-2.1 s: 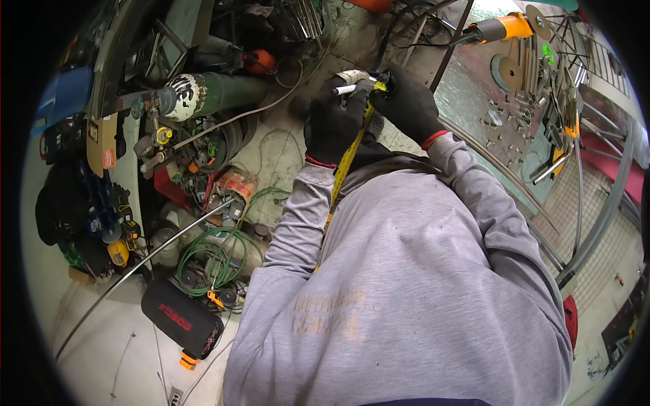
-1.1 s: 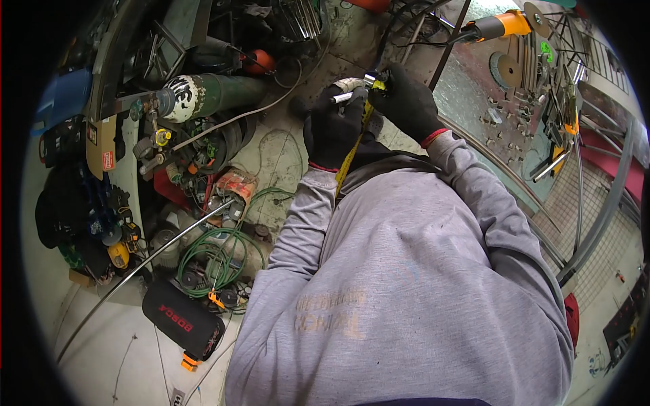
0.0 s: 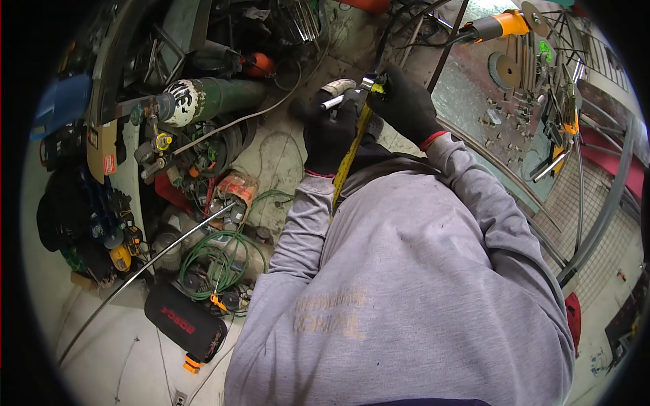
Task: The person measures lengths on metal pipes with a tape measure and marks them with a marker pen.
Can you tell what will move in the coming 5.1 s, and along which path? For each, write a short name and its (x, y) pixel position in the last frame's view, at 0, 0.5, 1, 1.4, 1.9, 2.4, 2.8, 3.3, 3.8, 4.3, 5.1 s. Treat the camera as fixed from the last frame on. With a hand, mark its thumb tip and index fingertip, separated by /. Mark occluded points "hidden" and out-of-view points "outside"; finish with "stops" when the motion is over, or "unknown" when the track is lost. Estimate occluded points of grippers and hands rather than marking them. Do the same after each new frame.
white and red marker pen: (334, 101) (346, 54) (354, 51) (355, 49) (355, 46) (361, 48) (358, 52) (329, 88) (309, 116) (305, 117) (349, 108)
yellow measuring tape: (352, 149) (352, 145) (353, 142) (354, 138) (354, 136) (354, 136) (354, 137) (353, 138) (325, 103) (328, 90) (375, 92)
long curved steel pipe: (468, 141) (469, 139) (465, 134) (464, 131) (462, 128) (462, 129) (462, 129) (463, 130) (473, 137) (483, 145) (479, 142)
left hand: (353, 94)/(350, 85) (360, 61)/(363, 58) (365, 56)/(368, 59) (369, 57)/(369, 58) (366, 63)/(370, 59) (373, 53)/(370, 62) (370, 52)/(368, 68) (343, 88)/(349, 87) (330, 109)/(332, 113) (321, 103)/(324, 99) (370, 103)/(369, 98)
right hand: (370, 95)/(384, 78) (371, 98)/(385, 78) (373, 99)/(384, 84) (373, 100)/(384, 85) (372, 97)/(383, 86) (372, 100)/(382, 86) (372, 99)/(383, 86) (373, 98)/(383, 85) (399, 103)/(409, 65) (411, 104)/(414, 91) (386, 84)/(388, 59)

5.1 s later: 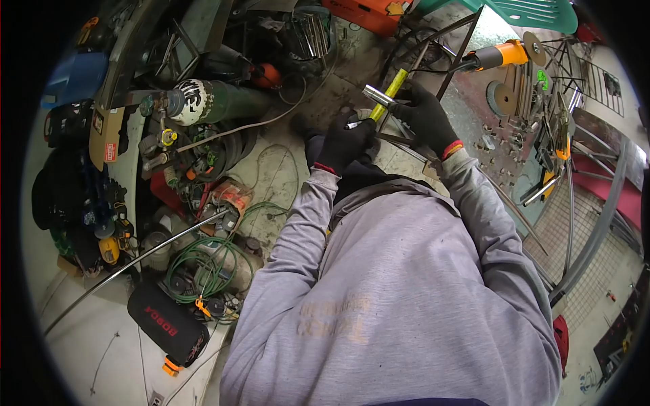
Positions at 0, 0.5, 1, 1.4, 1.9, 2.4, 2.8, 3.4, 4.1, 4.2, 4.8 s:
white and red marker pen: (353, 125) (352, 131) (353, 132) (352, 135) stops
yellow measuring tape: (379, 112) (376, 117) (375, 118) (373, 122) stops
long curved steel pipe: (473, 164) (470, 162) (468, 161) (467, 161) (465, 161) (467, 161) (466, 161) (465, 159) stops
left hand: (373, 122)/(373, 118) (373, 130)/(370, 126) (370, 130)/(366, 125) (368, 133)/(366, 123) (368, 133)/(367, 123) (369, 133)/(367, 124) (368, 134)/(365, 125) (367, 132)/(364, 123) (367, 134)/(364, 126) stops
right hand: (390, 105)/(394, 82) (398, 105)/(393, 93) (382, 110)/(394, 94) stops

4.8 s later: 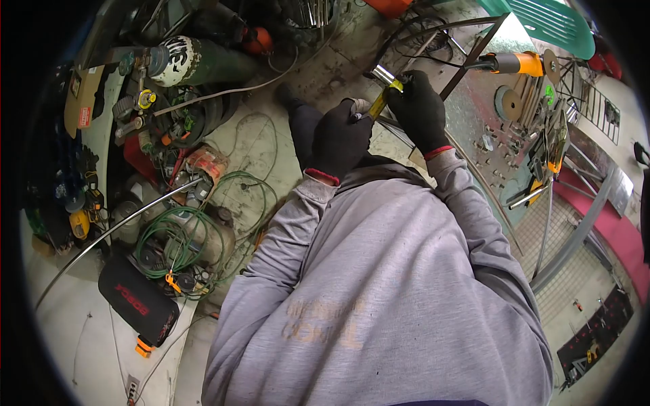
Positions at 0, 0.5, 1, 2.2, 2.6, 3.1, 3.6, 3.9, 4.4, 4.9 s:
white and red marker pen: (357, 117) (358, 117) (358, 116) (353, 120) (345, 123) (331, 104) (355, 92) (362, 93) (366, 94) (360, 98)
yellow measuring tape: (377, 107) (377, 108) (376, 108) (376, 109) (374, 111) (352, 139) (382, 103) (386, 102) stops
left hand: (370, 115)/(366, 108) (370, 116)/(366, 109) (368, 118)/(365, 110) (367, 120)/(364, 109) (364, 126)/(358, 111) (350, 103)/(353, 86) (378, 97)/(377, 85) stops

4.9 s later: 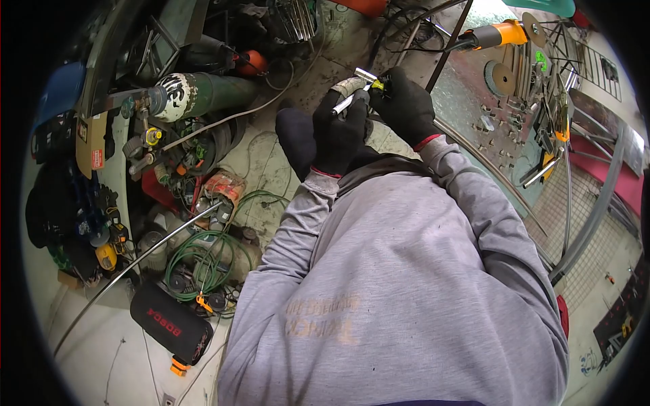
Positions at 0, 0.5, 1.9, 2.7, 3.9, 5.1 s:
white and red marker pen: (344, 104) (342, 106) (343, 104) (338, 104) (359, 46) (359, 46)
yellow measuring tape: (371, 98) (370, 98) (370, 102) (366, 106) (349, 133) (347, 134)
left hand: (363, 97)/(361, 86) (362, 100)/(361, 91) (362, 101)/(364, 92) (355, 98)/(353, 89) (371, 54)/(366, 55) (359, 61)/(365, 56)

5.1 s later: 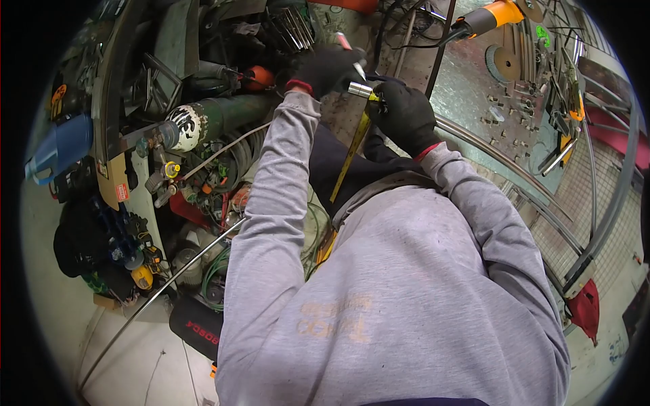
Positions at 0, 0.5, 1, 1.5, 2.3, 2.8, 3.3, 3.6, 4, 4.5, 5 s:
white and red marker pen: (351, 56) (341, 139) (294, 148) (309, 152) (346, 154) (344, 153) (349, 152) (348, 148) (346, 148) (349, 149) (350, 145)
yellow measuring tape: (352, 149) (362, 127) (307, 133) (322, 138) (363, 137) (365, 133) (370, 132) (369, 128) stops
long curved steel pipe: (464, 133) (467, 137) (487, 155) (489, 161) (482, 161) (483, 160) (487, 144) (482, 149) (482, 149) (477, 152) (477, 152)
left hand: (354, 71)/(360, 64) (363, 137)/(359, 138) (313, 136)/(317, 142) (324, 141)/(330, 146) (363, 154)/(354, 144) (365, 152)/(363, 142) (373, 155)/(366, 143) (367, 151)/(366, 144) (365, 152)/(364, 147) (372, 149)/(369, 145) (369, 147)/(365, 139)
right hand: (370, 104)/(378, 90) (371, 102)/(384, 86) (410, 110)/(409, 94) (414, 104)/(409, 93) (404, 119)/(401, 105) (391, 102)/(407, 64) (389, 106)/(387, 69) (388, 107)/(390, 69) (387, 106)/(385, 85) (395, 109)/(387, 94) (381, 110)/(385, 91)

